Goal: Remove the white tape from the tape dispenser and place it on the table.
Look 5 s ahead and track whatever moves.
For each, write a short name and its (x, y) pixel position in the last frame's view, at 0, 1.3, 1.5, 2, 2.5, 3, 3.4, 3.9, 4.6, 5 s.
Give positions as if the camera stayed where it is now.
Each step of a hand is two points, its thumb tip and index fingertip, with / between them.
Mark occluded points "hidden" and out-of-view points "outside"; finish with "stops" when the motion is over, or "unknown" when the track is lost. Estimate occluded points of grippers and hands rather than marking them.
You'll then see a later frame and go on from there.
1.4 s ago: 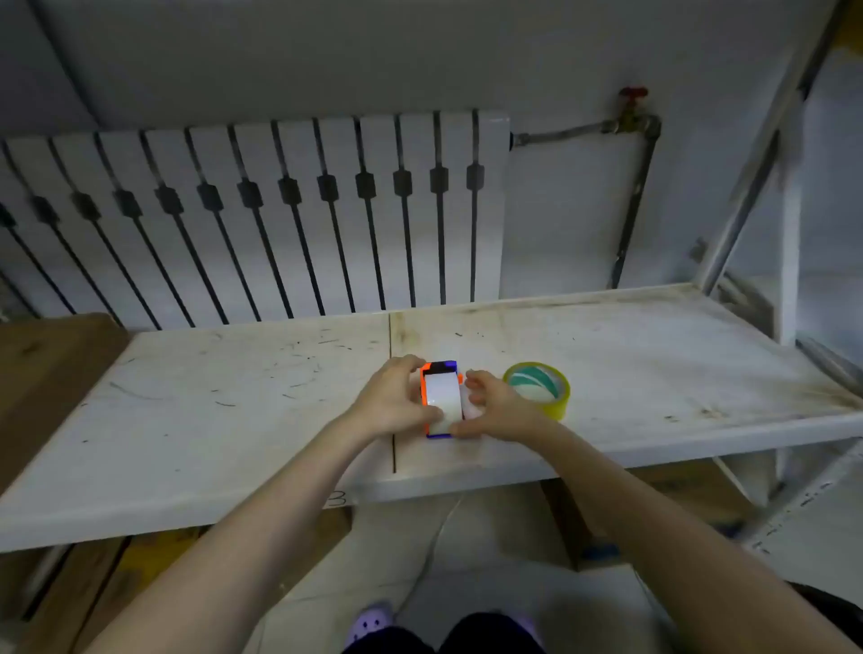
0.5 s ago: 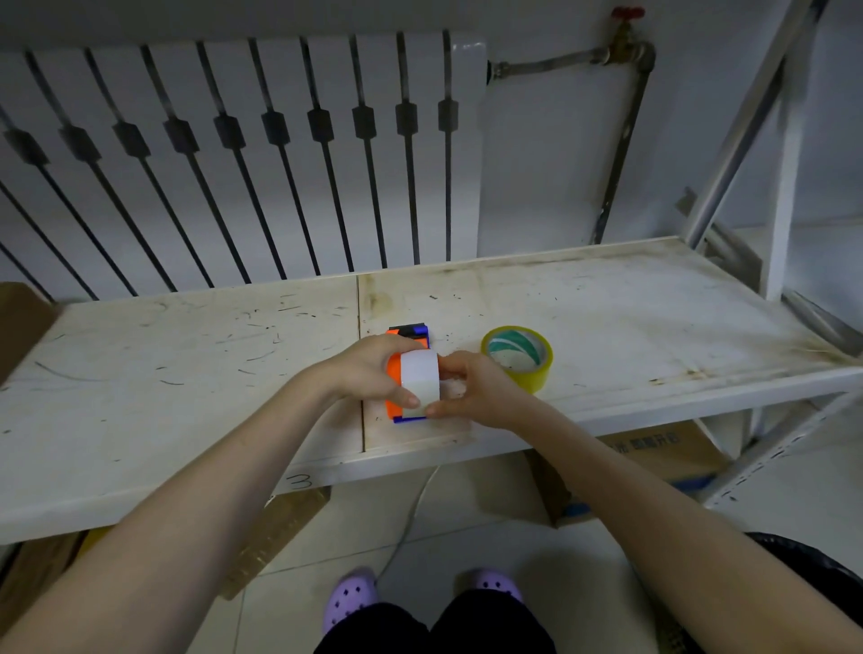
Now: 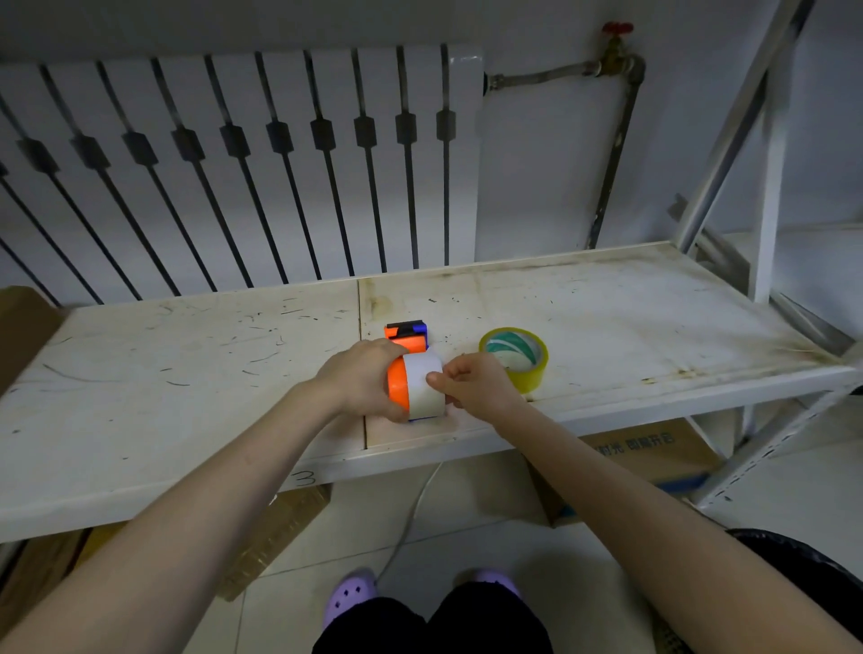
orange and blue tape dispenser: (403, 369) (406, 380) (407, 381) (418, 382) (420, 377) (414, 369) (391, 367) (380, 367) (392, 372) (390, 375)
white tape roll: (425, 384) (419, 392) (420, 395) (440, 389) (449, 381) (445, 379) (422, 369) (405, 363) (416, 354) (414, 360)
left hand: (410, 420)/(416, 358) (407, 422)/(397, 381) (403, 426)/(404, 375) (408, 391)/(415, 396) (419, 358)/(422, 370) (402, 344)/(413, 357) (401, 356)/(402, 353) (385, 353)/(396, 352) (395, 349)/(405, 345) (388, 344)/(396, 339)
right hand: (428, 373)/(442, 390) (425, 394)/(429, 392) (422, 403)/(431, 411) (440, 390)/(441, 394) (455, 369)/(455, 375) (452, 363)/(461, 379) (430, 374)/(433, 384) (421, 367)/(428, 366) (415, 377)/(417, 381) (405, 411)/(432, 373)

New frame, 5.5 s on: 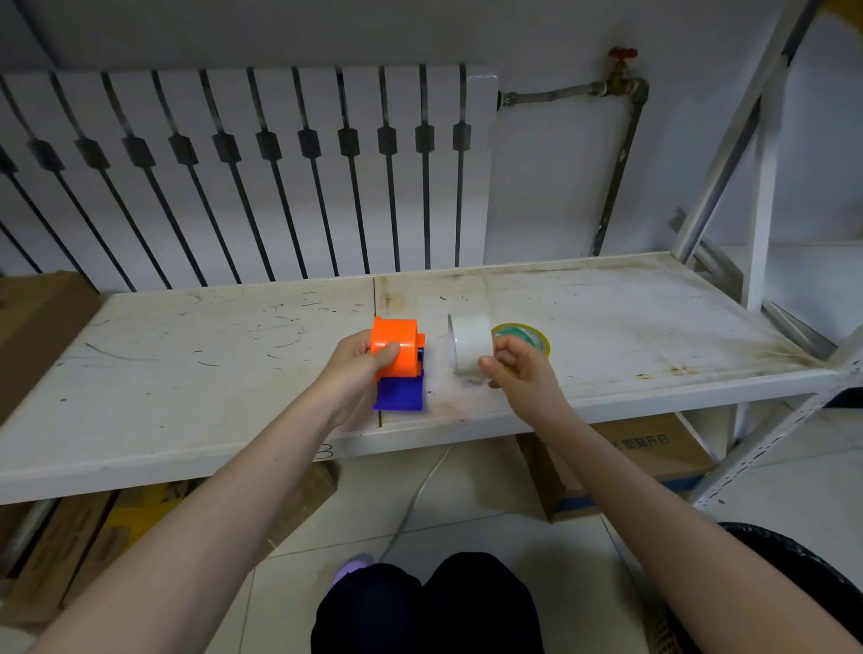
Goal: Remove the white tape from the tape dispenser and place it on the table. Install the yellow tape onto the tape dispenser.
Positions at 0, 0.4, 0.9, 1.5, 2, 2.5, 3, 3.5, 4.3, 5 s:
orange and blue tape dispenser: (396, 360) (419, 372) (422, 371) (423, 368) (417, 365) (405, 367) (412, 373) (412, 379) stops
white tape roll: (471, 344) (564, 323) (582, 341) stops
yellow tape roll: (522, 347) (522, 347) (522, 347) (497, 332) (457, 332) (450, 355) (436, 360) (432, 372) (412, 381) (402, 383)
left hand: (398, 345)/(403, 339) (425, 371)/(422, 355) (425, 374)/(414, 362) (419, 362)/(414, 367) (402, 362)/(401, 357) (386, 341)/(376, 340) (409, 352)/(411, 351) (409, 359)/(415, 358) (421, 378)/(416, 368) (407, 379)/(402, 367)
right hand: (482, 358)/(478, 353) (584, 334)/(578, 327) (562, 346)/(553, 326) (515, 335)/(510, 336) (477, 336)/(466, 343) (466, 358)/(457, 366) (446, 360)/(440, 368) (443, 380)/(439, 374) (443, 396)/(429, 375) (426, 438)/(433, 410)

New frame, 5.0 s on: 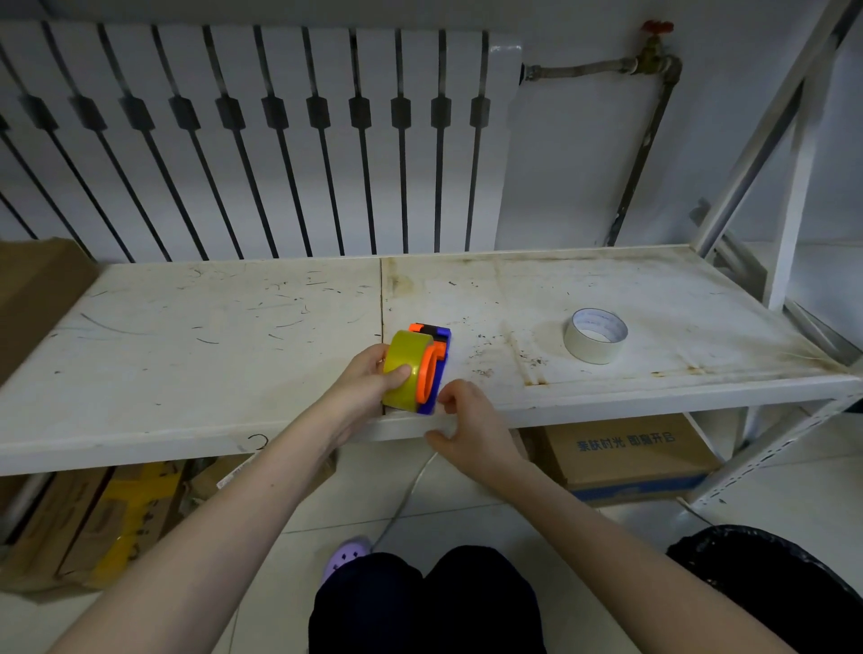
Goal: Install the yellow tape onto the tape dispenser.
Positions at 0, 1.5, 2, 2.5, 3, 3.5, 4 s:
orange and blue tape dispenser: (422, 369) (414, 368) (411, 354) (417, 360) (410, 366) stops
yellow tape roll: (409, 371) (408, 373) (428, 379) (430, 375) (408, 372) (387, 377) (379, 388)
left hand: (414, 368)/(409, 355) (404, 395)/(415, 369) (431, 409)/(424, 388) (425, 380)/(421, 370) (399, 366)/(399, 369) (377, 365)/(376, 357) (376, 370)/(370, 368)
right hand: (430, 429)/(439, 400) (410, 365)/(420, 340) (424, 352)/(424, 341) (441, 330)/(447, 351) (431, 341)/(428, 356) (395, 359)/(401, 339) (367, 401)/(397, 343)

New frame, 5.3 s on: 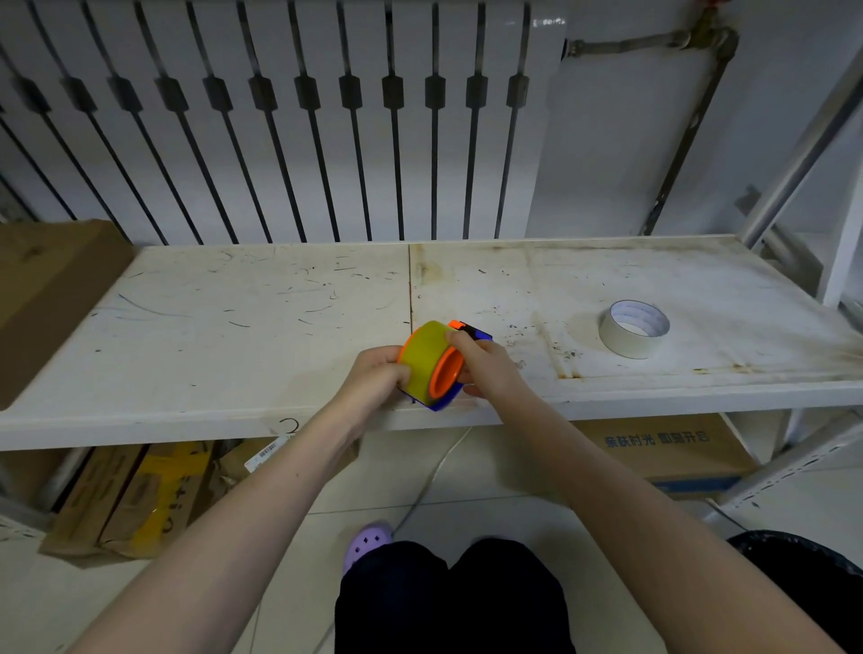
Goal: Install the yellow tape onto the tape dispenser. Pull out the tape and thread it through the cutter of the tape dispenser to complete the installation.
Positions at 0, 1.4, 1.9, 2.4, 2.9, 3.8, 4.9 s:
orange and blue tape dispenser: (444, 363) (444, 356) (441, 357) (443, 357) (444, 358) (435, 371) (445, 381)
left hand: (412, 378)/(420, 373) (425, 345)/(426, 340) (427, 331)/(426, 341) (420, 344)/(425, 356) (410, 364)/(414, 360) (429, 387)/(442, 362) (453, 364)/(428, 333)
right hand: (445, 334)/(447, 357) (408, 401)/(442, 327) (404, 408)/(439, 330) (402, 413)/(432, 335) (406, 415)/(436, 338) (425, 322)/(432, 331) (430, 302)/(437, 308)

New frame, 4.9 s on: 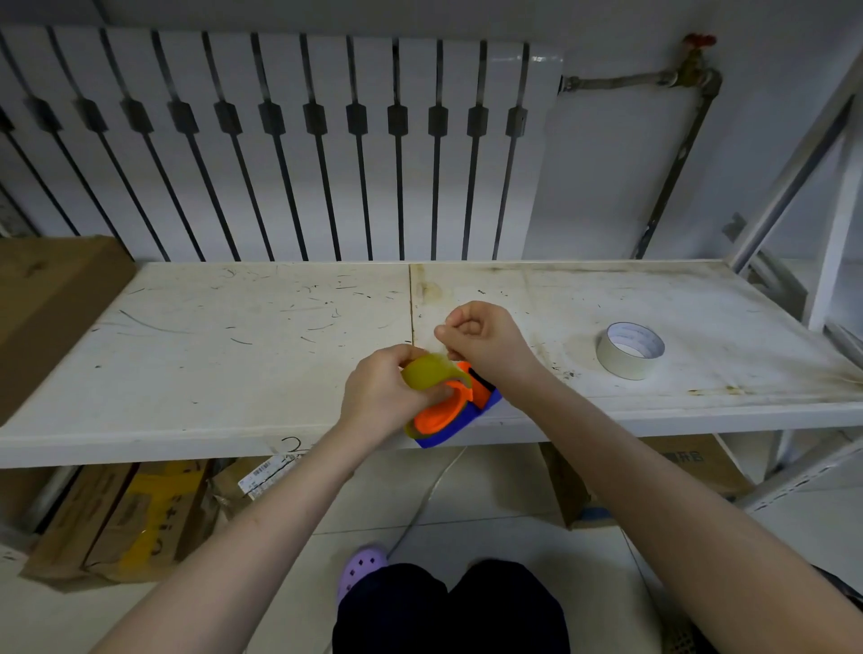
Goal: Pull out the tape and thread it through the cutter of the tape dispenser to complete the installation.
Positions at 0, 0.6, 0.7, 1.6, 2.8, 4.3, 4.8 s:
orange and blue tape dispenser: (449, 402) (451, 400) (449, 398) (460, 398) (476, 391) (467, 409) (473, 413)
yellow tape roll: (431, 390) (432, 388) (430, 385) (441, 386) (458, 377) (400, 376) (407, 372)
left hand: (457, 385)/(432, 354) (453, 393)/(426, 362) (451, 390)/(427, 355) (460, 393)/(440, 358) (492, 385)/(469, 354) (484, 396)/(494, 379) (487, 416)/(498, 399)
right hand: (436, 325)/(443, 330) (454, 299)/(455, 297) (471, 297)/(474, 297) (494, 275)/(493, 273) (535, 290)/(536, 291) (537, 385)/(557, 382) (543, 396)/(560, 391)

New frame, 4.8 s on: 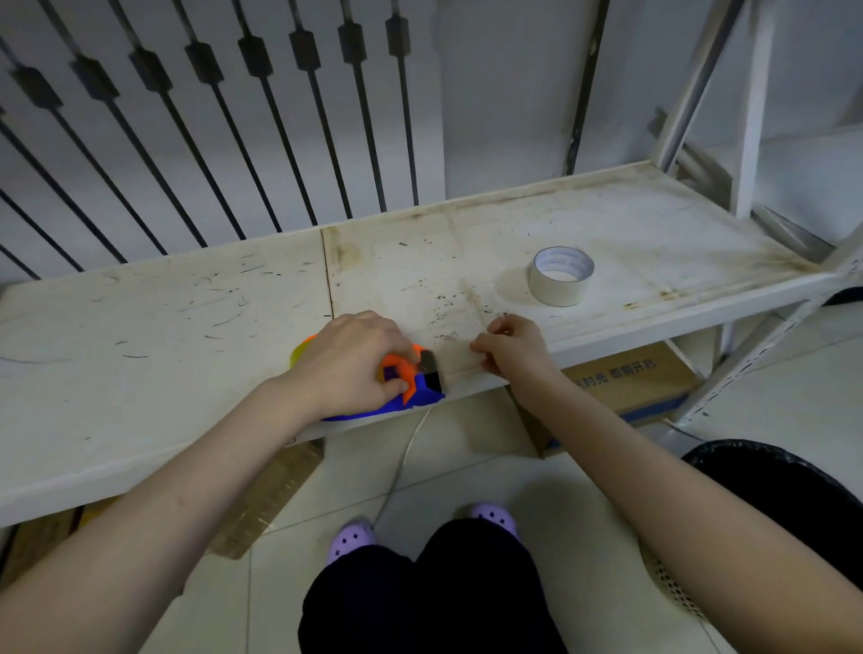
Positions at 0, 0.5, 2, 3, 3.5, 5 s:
orange and blue tape dispenser: (395, 382) (396, 384) (378, 356) (374, 355) (375, 348) (374, 325)
yellow tape roll: (310, 355) (310, 351) (305, 317) (298, 314) (295, 320) (298, 332)
left hand: (410, 382)/(421, 360) (420, 387)/(414, 376) (393, 373)/(396, 346) (372, 358)/(382, 352) (377, 357)/(386, 346) (366, 325)/(370, 307)
right hand: (473, 345)/(488, 337) (471, 364)/(479, 357) (427, 335)/(442, 353) (410, 352)/(437, 363) (418, 336)/(441, 344) (402, 280)/(417, 283)

